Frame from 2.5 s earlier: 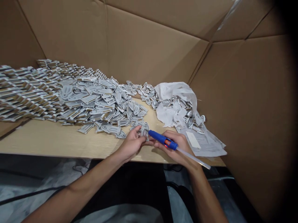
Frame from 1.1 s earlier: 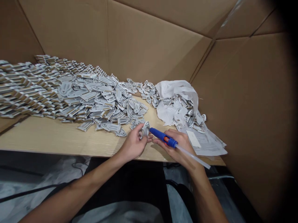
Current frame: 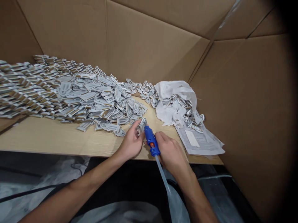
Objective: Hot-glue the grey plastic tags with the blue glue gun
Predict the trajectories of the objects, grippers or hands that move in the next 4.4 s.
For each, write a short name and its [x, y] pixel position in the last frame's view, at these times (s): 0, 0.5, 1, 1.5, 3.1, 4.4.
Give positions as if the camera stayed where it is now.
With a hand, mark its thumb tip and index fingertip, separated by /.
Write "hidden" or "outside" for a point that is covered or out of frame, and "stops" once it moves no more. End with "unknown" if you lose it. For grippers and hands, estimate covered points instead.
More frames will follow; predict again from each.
blue hot glue gun: [151, 141] [176, 137] [168, 140] [167, 140] [185, 132] [189, 126]
grey pointed plastic tag: [142, 126] [148, 130] [145, 136] [145, 136] [148, 135] hidden
left hand: [150, 131]/[145, 122] [151, 131]/[147, 133] [148, 132]/[147, 136] [148, 133]/[148, 135] [151, 132]/[149, 135] [123, 102]/[121, 105]
right hand: [157, 144]/[155, 144] [165, 140]/[171, 144] [157, 146]/[170, 148] [157, 146]/[169, 148] [168, 130]/[172, 133] [173, 126]/[176, 133]

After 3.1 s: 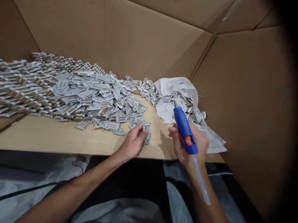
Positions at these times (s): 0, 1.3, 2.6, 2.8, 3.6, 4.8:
blue hot glue gun: [185, 129] [189, 124] [154, 117] [169, 119] [166, 126] [163, 126]
grey pointed plastic tag: hidden hidden [138, 125] [139, 123] [142, 129] [144, 129]
left hand: [150, 130]/[148, 133] [121, 99]/[119, 103] [143, 124]/[135, 125] [146, 126]/[138, 124] [154, 134]/[145, 128] [152, 131]/[148, 129]
right hand: [167, 128]/[171, 131] [173, 124]/[176, 131] [154, 126]/[154, 124] [158, 124]/[161, 126] [154, 130]/[159, 131] [151, 129]/[154, 130]

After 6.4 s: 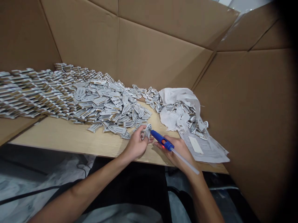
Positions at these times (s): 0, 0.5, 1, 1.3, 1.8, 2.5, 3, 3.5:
blue hot glue gun: [162, 141] [160, 141] [156, 140] [177, 138] [170, 144] [166, 144] stops
grey pointed plastic tag: [147, 132] [147, 131] [145, 130] [150, 133] [148, 138] stops
left hand: [151, 138]/[151, 129] [151, 136]/[151, 128] [152, 133]/[144, 128] [155, 134]/[150, 133] [151, 134]/[150, 137] stops
right hand: [156, 143]/[160, 148] [156, 145]/[160, 149] [159, 145]/[155, 139] [167, 139]/[172, 140] [161, 148]/[169, 151] [158, 148]/[167, 150] stops

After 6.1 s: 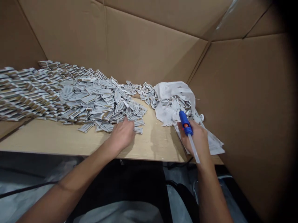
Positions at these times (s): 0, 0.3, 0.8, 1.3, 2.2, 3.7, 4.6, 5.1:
blue hot glue gun: [185, 123] [181, 124] [166, 115] [154, 110] [160, 113] [154, 130] [158, 134] [157, 135]
grey pointed plastic tag: hidden hidden [146, 136] [143, 131] [144, 130] [145, 135] [141, 127] [142, 127]
left hand: [134, 132]/[131, 131] [132, 126]/[131, 127] [145, 134]/[147, 132] [143, 137]/[146, 133] [146, 135]/[145, 131] [147, 139]/[149, 130] [147, 131]/[141, 127] [147, 131]/[142, 126]
right hand: [179, 124]/[184, 130] [174, 126]/[178, 130] [160, 122]/[162, 123] [153, 119]/[155, 115] [154, 118]/[154, 118] [150, 134]/[149, 133] [152, 138]/[159, 142] [154, 137]/[159, 141]

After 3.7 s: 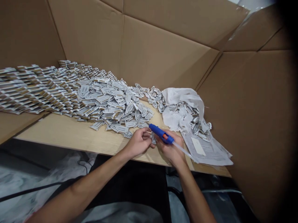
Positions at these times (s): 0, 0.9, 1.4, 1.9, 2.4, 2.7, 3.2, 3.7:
blue hot glue gun: [162, 134] [166, 138] [165, 139] [166, 139] [160, 141] [156, 140] [173, 137] [169, 141]
grey pointed plastic tag: [153, 138] [150, 129] [150, 130] [150, 130] [150, 129] [149, 127] [150, 130] [150, 135]
left hand: [154, 141]/[156, 133] [156, 134]/[149, 129] [155, 134]/[150, 128] [154, 134]/[150, 128] [155, 133]/[151, 126] [154, 131]/[149, 125] [154, 131]/[149, 131] [153, 131]/[150, 134]
right hand: [158, 137]/[156, 136] [161, 141]/[167, 146] [161, 140]/[167, 145] [161, 142]/[168, 147] [161, 145]/[161, 146] [161, 148]/[156, 144] [164, 140]/[172, 144] [161, 145]/[171, 149]

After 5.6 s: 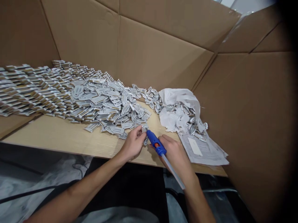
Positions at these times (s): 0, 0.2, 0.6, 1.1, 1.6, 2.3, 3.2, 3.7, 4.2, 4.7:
blue hot glue gun: [156, 142] [167, 135] [195, 131] [197, 131] [200, 131] [200, 131] [198, 131] [200, 132] [207, 133] [208, 133]
grey pointed plastic tag: [145, 136] [147, 135] [147, 125] hidden hidden hidden hidden hidden hidden hidden
grey pointed plastic tag: hidden hidden hidden [121, 136] [121, 136] [121, 136] [121, 136] [121, 136] [124, 130] [126, 125]
left hand: [147, 132]/[144, 136] [149, 133]/[145, 136] [147, 123]/[145, 127] [137, 103]/[137, 100] [140, 128]/[139, 133] [149, 125]/[145, 123] [155, 115]/[149, 117] [152, 114]/[147, 112] unknown
right hand: [159, 145]/[158, 150] [165, 137]/[165, 141] [183, 130]/[187, 137] [187, 129]/[192, 138] [190, 129]/[195, 139] [190, 129]/[194, 138] [189, 130]/[196, 140] [190, 131]/[193, 138] [194, 132]/[200, 139] [195, 133]/[199, 137]

